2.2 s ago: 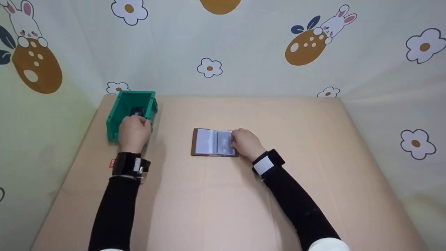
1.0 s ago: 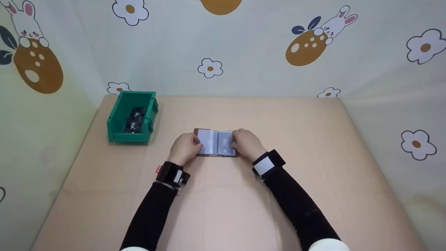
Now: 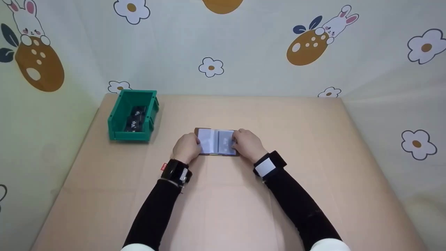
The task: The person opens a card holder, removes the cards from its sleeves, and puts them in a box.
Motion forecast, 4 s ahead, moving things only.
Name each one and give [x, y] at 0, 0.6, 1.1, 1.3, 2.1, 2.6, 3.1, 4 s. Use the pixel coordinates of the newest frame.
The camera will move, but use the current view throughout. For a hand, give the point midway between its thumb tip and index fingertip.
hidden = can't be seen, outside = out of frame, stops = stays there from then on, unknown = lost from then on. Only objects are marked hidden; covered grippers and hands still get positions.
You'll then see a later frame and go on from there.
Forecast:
left hand: [196, 148] [195, 148] [195, 148] [195, 148] [203, 148] [216, 151] [216, 148] [197, 143]

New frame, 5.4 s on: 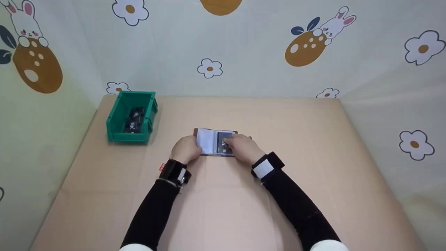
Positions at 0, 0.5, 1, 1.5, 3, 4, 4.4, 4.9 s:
black VIP card: [224, 143] [224, 143] [224, 143] [224, 143] [223, 143] [202, 142] stops
left hand: [194, 152] [193, 151] [196, 151] [210, 149] [211, 150] [190, 150] [190, 151] [190, 146]

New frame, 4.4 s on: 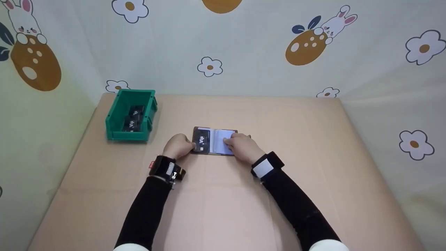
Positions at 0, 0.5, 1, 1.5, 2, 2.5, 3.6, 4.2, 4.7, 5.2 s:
black VIP card: [202, 141] [202, 138] [184, 117] [131, 109] [123, 113] [135, 125] stops
left hand: [189, 150] [190, 145] [170, 126] [120, 119] [113, 123] [117, 119] [190, 142] [198, 148] stops

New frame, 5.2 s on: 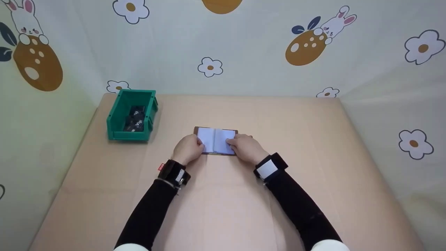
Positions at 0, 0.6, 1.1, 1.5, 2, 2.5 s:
left hand: [199, 149] [210, 150] [205, 147] [207, 148] [203, 143] [195, 150]

